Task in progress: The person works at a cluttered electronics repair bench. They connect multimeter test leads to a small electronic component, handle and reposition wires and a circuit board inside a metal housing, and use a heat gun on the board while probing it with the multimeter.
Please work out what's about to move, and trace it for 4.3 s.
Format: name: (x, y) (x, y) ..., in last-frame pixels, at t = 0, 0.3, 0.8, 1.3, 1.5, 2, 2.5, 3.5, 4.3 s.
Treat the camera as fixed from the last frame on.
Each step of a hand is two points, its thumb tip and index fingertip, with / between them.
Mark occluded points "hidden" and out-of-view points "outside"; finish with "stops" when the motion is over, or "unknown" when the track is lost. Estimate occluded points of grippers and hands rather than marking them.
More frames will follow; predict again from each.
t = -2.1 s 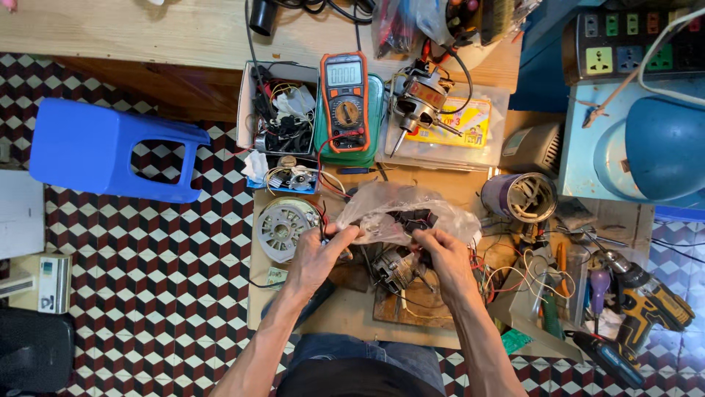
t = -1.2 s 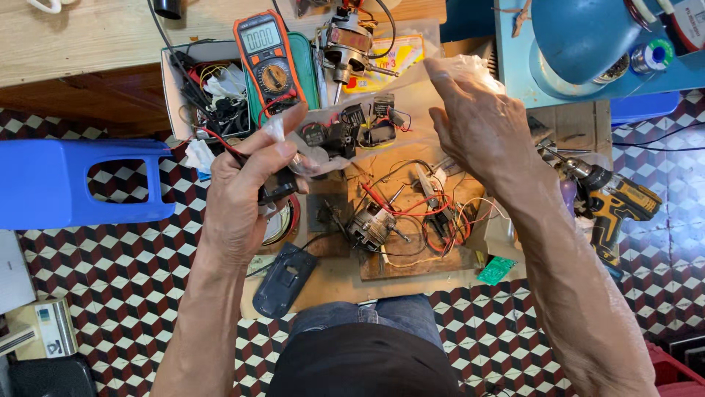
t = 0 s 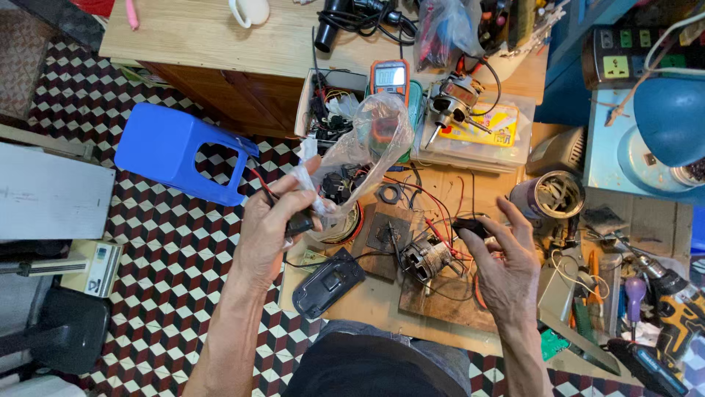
clear plastic bag of parts: (355, 160) (357, 197) (326, 215) (293, 71) (304, 90) (337, 104) (340, 114) stops
black capacitor with red and black leads: (298, 224) (289, 215) (248, 213) hidden hidden hidden hidden hidden hidden
small black capacitor with wires: (470, 227) (426, 206) hidden hidden hidden hidden hidden (563, 296) (536, 320)
left hand: (306, 195)/(317, 164) (316, 207)/(330, 173) (252, 180)/(273, 148) (286, 93)/(295, 77) (303, 118)/(303, 96) (348, 122)/(341, 127) (326, 147)/(317, 152) (537, 303)/(532, 281) (541, 314)/(533, 289)
right hand: (467, 235)/(476, 218) (424, 219)/(431, 194) (396, 252)/(399, 233) (328, 74)/(322, 79) (330, 91)/(324, 90) (353, 203)/(354, 176) (484, 348)/(484, 331) (581, 300)/(570, 287) (596, 315)/(586, 313)

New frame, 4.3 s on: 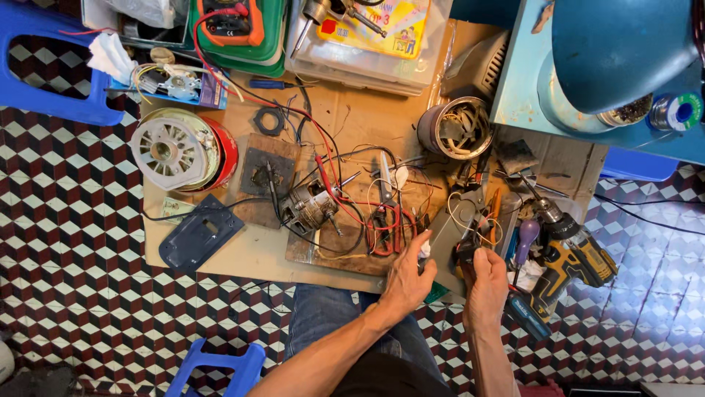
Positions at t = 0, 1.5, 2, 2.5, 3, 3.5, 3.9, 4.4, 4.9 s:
small black capacitor with wires: (422, 262) (403, 253) (367, 277) (364, 274) (316, 239) (392, 170) (404, 165) (436, 160) (435, 166)
grey-beige appliance housing: (454, 240) (446, 238) (442, 240) (461, 239) (423, 175) (447, 160) (443, 153) (449, 163) (453, 165)
green circuit board: (435, 292) (437, 295) (429, 292) (428, 281) (393, 213) (464, 217) (469, 208) (468, 213) (467, 216)
crumpled white tissue: (425, 249) (380, 254) (357, 288) (343, 254) (291, 221) (370, 151) (385, 152) (404, 154) (411, 158)
left hand: (429, 256)/(426, 229) (395, 238)/(404, 241) (356, 254)/(372, 258) (356, 246)/(374, 251) (309, 208)/(323, 212) (395, 146)/(390, 145) (388, 147)/(404, 151) (440, 149)/(434, 140) (439, 156)/(434, 148)
right hand: (483, 253)/(477, 248) (473, 281)/(478, 260) (459, 274)/(459, 259) (492, 233)/(480, 235) (429, 152)/(432, 171) (463, 150)/(466, 139) (463, 135)/(463, 129) (462, 143)/(459, 134) (462, 143)/(458, 137)

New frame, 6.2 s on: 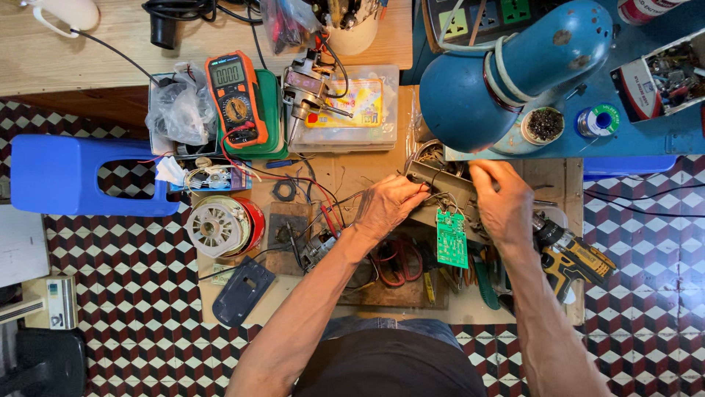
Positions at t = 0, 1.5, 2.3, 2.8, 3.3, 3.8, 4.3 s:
grey-beige appliance housing: (449, 196) (452, 188) (445, 185) (445, 184) (436, 182) (438, 182) (442, 180)
green circuit board: (452, 238) (468, 213) (472, 207) (471, 206) (467, 192) (460, 184) (465, 185)
left hand: (425, 197)/(423, 189) (412, 190)/(410, 182) (410, 182)/(406, 177) (408, 182)/(405, 176) stops
right hand: (475, 172)/(476, 166) (456, 229)/(490, 197) (466, 226)/(483, 186) (465, 225)/(482, 186) (465, 213)/(475, 169) (464, 208)/(464, 161) (464, 209)/(477, 166)

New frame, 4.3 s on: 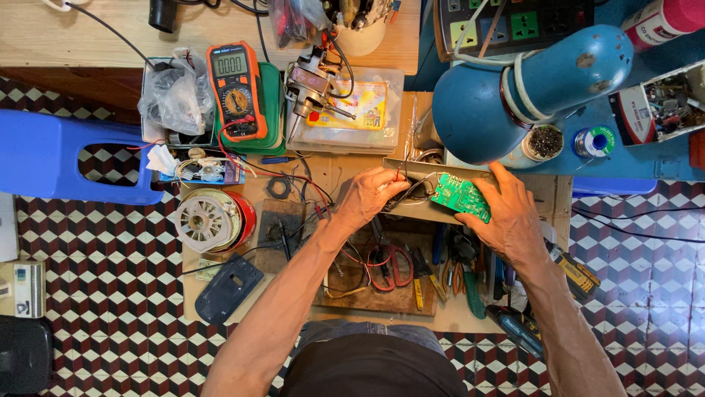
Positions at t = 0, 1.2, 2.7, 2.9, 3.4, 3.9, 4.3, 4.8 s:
grey-beige appliance housing: (441, 191) (442, 191) (423, 164) (421, 163) (420, 162) (421, 160) stops
green circuit board: (463, 197) (469, 191) (440, 149) stops
crumpled white tissue: (382, 187) (382, 185) (364, 192) (367, 195) (361, 188) (366, 182) (375, 179) (377, 177)
left hand: (405, 185)/(402, 180) (404, 184)/(400, 179) (382, 186)/(384, 176) (382, 190)/(381, 174) (375, 178)/(381, 172) (382, 177)/(383, 173) (391, 176)/(386, 175) (389, 178)/(384, 177)
right hand: (460, 221)/(475, 180) (495, 213)/(526, 197) (443, 189)/(437, 189) (441, 200)/(443, 197) (409, 182)/(408, 169) (410, 182)/(406, 172) stops

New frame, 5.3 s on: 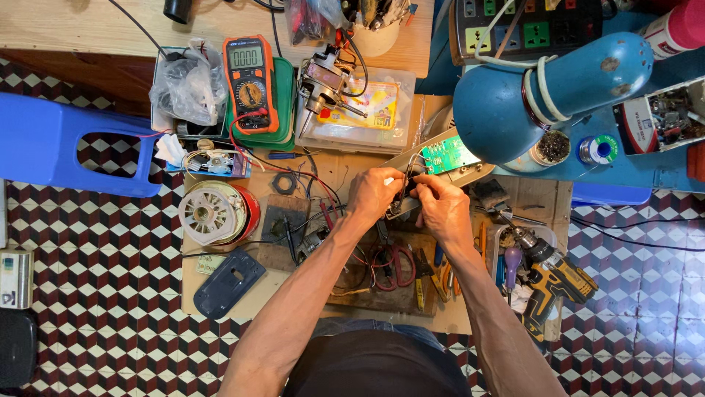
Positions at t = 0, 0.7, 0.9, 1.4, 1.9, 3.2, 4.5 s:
crumpled white tissue: (388, 181) (382, 186) (382, 196) (380, 190) (413, 186) (405, 186) (407, 178)
left hand: (402, 182)/(403, 176) (397, 185)/(402, 177) (391, 196)/(397, 181) (391, 183)/(393, 176) (424, 183)/(424, 173) (422, 177)/(417, 177) (425, 174)/(420, 175)
right hand: (419, 186)/(415, 176) (421, 179)/(421, 177) (424, 177)/(422, 181) (434, 175)/(427, 178) (436, 174)/(429, 181) (443, 174)/(431, 180) (439, 180)/(430, 188)

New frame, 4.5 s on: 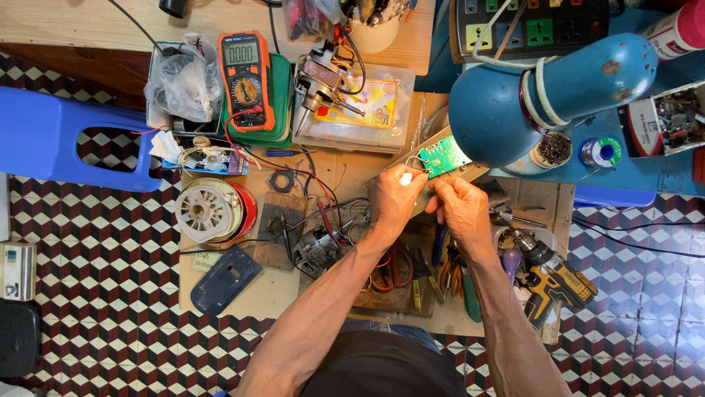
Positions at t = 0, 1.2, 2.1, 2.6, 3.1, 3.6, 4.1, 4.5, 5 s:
left hand: (424, 175)/(418, 176) (421, 176)/(422, 176) (422, 176)/(424, 174) (422, 177)/(424, 173) (423, 177)/(418, 169) (422, 176)/(422, 167) stops
right hand: (437, 181)/(428, 189) (437, 183)/(428, 189) (443, 182)/(436, 166) (443, 184)/(434, 168) (444, 185)/(434, 171) (442, 183)/(434, 169) (462, 159)/(461, 160) (476, 153)/(480, 154) (477, 148)/(482, 153)

